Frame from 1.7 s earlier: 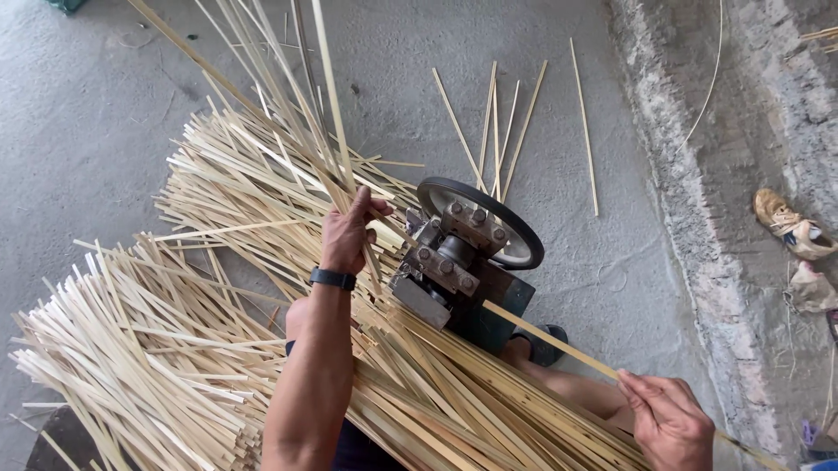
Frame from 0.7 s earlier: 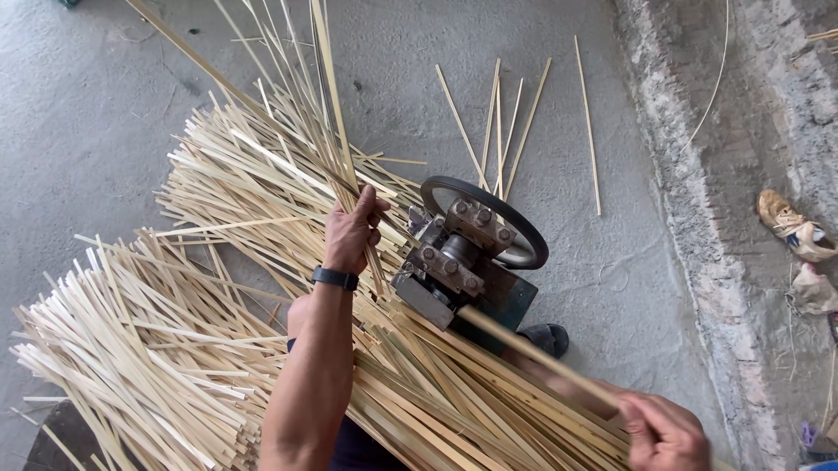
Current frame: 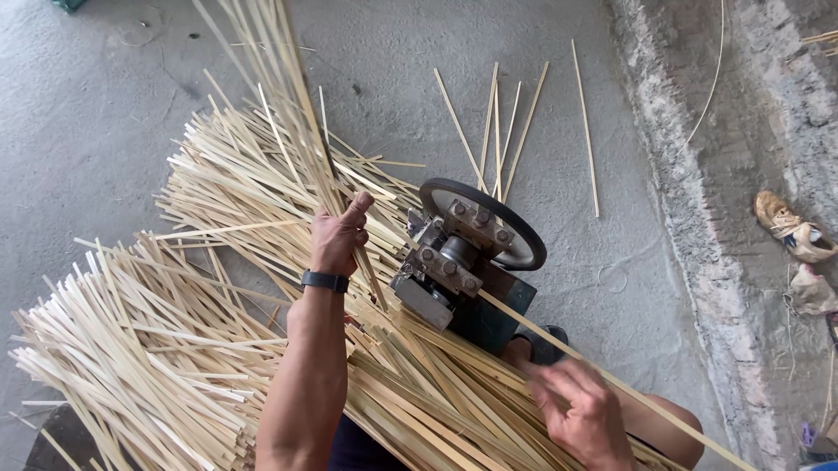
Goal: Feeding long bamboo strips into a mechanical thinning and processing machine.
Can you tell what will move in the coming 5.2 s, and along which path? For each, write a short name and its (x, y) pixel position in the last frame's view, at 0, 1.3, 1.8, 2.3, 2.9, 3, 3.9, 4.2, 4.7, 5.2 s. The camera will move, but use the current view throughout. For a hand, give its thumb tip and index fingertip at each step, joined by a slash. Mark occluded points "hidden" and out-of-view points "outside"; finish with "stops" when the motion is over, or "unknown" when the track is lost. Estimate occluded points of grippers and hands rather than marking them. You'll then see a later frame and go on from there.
thick bunch of thin bamboo strips: (301, 137) (332, 142) (284, 128) (306, 141) (287, 124) (286, 128) (310, 133) (290, 134) (343, 150) (289, 135)
long bamboo strip: hidden (492, 306) (200, 101) hidden hidden hidden hidden hidden hidden hidden
long bamboo strip: hidden hidden (618, 383) (505, 297) hidden hidden hidden hidden hidden hidden
long bamboo strip: hidden hidden hidden hidden (606, 379) (575, 364) (225, 93) hidden hidden hidden
long bamboo strip: hidden hidden hidden hidden hidden hidden (615, 397) (588, 374) (486, 299) (220, 102)
left hand: (361, 193)/(355, 190) (372, 192)/(370, 195) (322, 171)/(327, 180) (362, 189)/(354, 185) (323, 162)/(329, 176) (322, 164)/(327, 177) (338, 172)/(342, 180) (327, 174)/(329, 185) (376, 195)/(374, 197) (322, 168)/(328, 179)
right hand: (536, 386)/(535, 369) (551, 400)/(555, 392) (630, 398)/(633, 384) (538, 395)/(542, 382) (612, 380)/(617, 377) (585, 377)/(581, 357) (641, 415)/(643, 405) (590, 380)/(591, 365) (550, 409)/(555, 405) (664, 429)/(664, 418)

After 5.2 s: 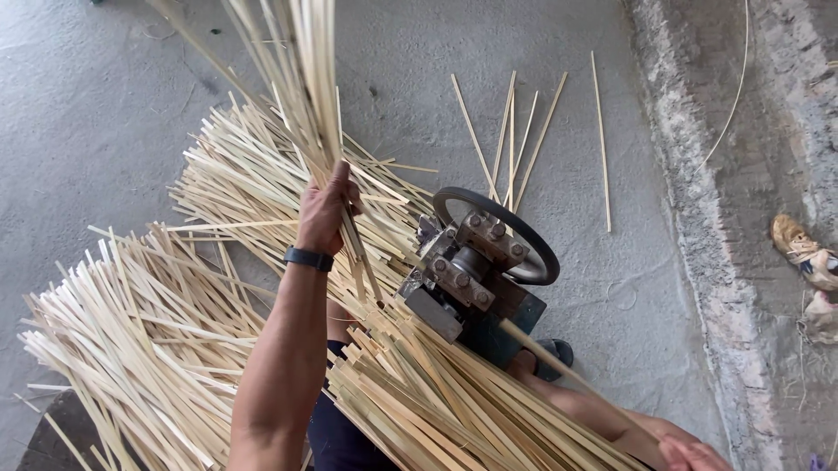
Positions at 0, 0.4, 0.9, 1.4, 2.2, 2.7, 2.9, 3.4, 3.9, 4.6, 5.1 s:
thick bunch of thin bamboo strips: (314, 131) (342, 148) (363, 146) (304, 133) (365, 146) (323, 135) (282, 123) (353, 144) (315, 134) (356, 143) (308, 130)
long bamboo strip: (615, 408) (579, 374) (329, 149) hidden hidden hidden hidden hidden hidden hidden hidden
long bamboo strip: hidden hidden hidden (591, 425) (514, 324) (239, 94) hidden hidden hidden hidden hidden
long bamboo strip: hidden hidden hidden hidden hidden (615, 399) (589, 381) (394, 221) (227, 89) hidden hidden
left hand: (344, 166)/(349, 177) (380, 200)/(372, 198) (390, 198)/(386, 195) (340, 173)/(344, 182) (395, 206)/(387, 203) (347, 175)/(349, 179) (323, 163)/(328, 172) (380, 194)/(376, 195) (344, 176)/(345, 184) (384, 199)/(381, 197) (339, 170)/(343, 177)
right hand: (669, 450)/(669, 439) (583, 399)/(583, 376) (571, 422)/(575, 407) (658, 455)/(666, 451) (559, 430)/(565, 423) (640, 411)/(644, 410) (598, 391)/(597, 377) (543, 434)/(548, 420) unknown

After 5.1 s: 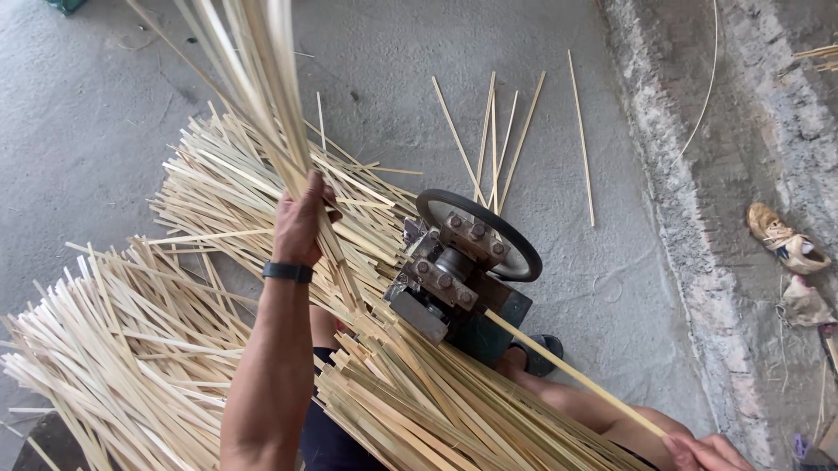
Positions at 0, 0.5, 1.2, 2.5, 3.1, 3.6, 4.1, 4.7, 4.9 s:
thick bunch of thin bamboo strips: (284, 137) (315, 150) (327, 148) (319, 150) (285, 143) (329, 144) (286, 141) (318, 144) (316, 147)
long bamboo strip: (609, 396) (555, 358) (247, 119) hidden hidden hidden hidden hidden hidden
long bamboo strip: hidden hidden hidden hidden (593, 379) (324, 180) hidden hidden hidden
long bamboo strip: hidden hidden hidden hidden hidden hidden hidden (538, 350) (383, 231)
left hand: (318, 177)/(323, 183) (358, 202)/(348, 200) (355, 193)/(352, 193) (359, 201)/(361, 198) (329, 185)/(328, 186) (368, 202)/(372, 200) (321, 183)/(327, 192) (362, 210)/(357, 196) (362, 208)/(363, 199)
right hand: (655, 436)/(660, 430) (538, 417)/(543, 400) (569, 438)/(572, 434) (581, 437)/(581, 440) (568, 389)/(571, 361) (548, 423)/(550, 419) unknown

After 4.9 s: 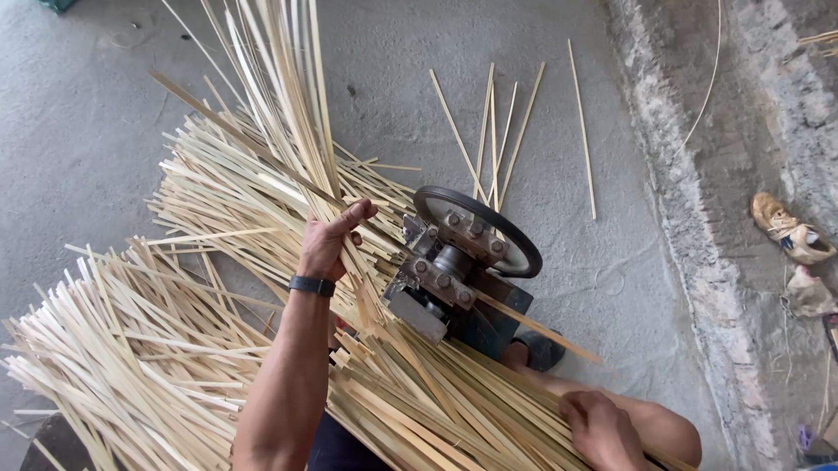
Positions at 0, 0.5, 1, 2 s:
thick bunch of thin bamboo strips: (310, 150) (284, 147) (313, 150) (275, 146)
long bamboo strip: hidden (600, 387) (494, 315) hidden
left hand: (358, 211)/(359, 201) (324, 187)/(327, 189) (360, 209)/(357, 199) (324, 194)/(317, 191)
right hand: (568, 407)/(567, 398) (602, 396)/(603, 379) (537, 403)/(538, 392) (567, 393)/(569, 372)

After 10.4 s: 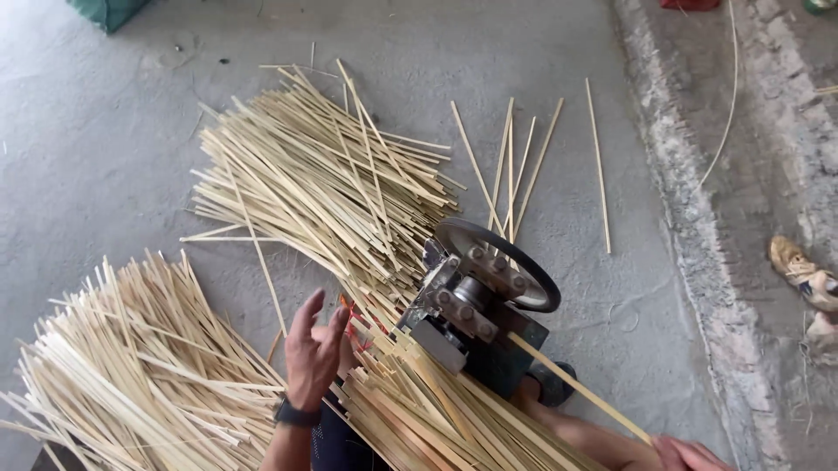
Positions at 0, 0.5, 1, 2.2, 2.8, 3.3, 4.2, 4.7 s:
small bunch of thin bamboo strips: hidden hidden hidden (312, 224) (354, 221) (314, 219) (358, 224) (342, 225)
long bamboo strip: hidden (545, 419) (273, 201) hidden hidden hidden hidden hidden
long bamboo strip: hidden hidden hidden hidden hidden (600, 465) (257, 186) hidden
left hand: (346, 316)/(322, 292) (390, 281)/(398, 277) (367, 260)/(379, 257) (343, 254)/(363, 257) (378, 267)/(389, 279) (337, 249)/(358, 255) (374, 265)/(389, 272) (360, 258)/(375, 263)

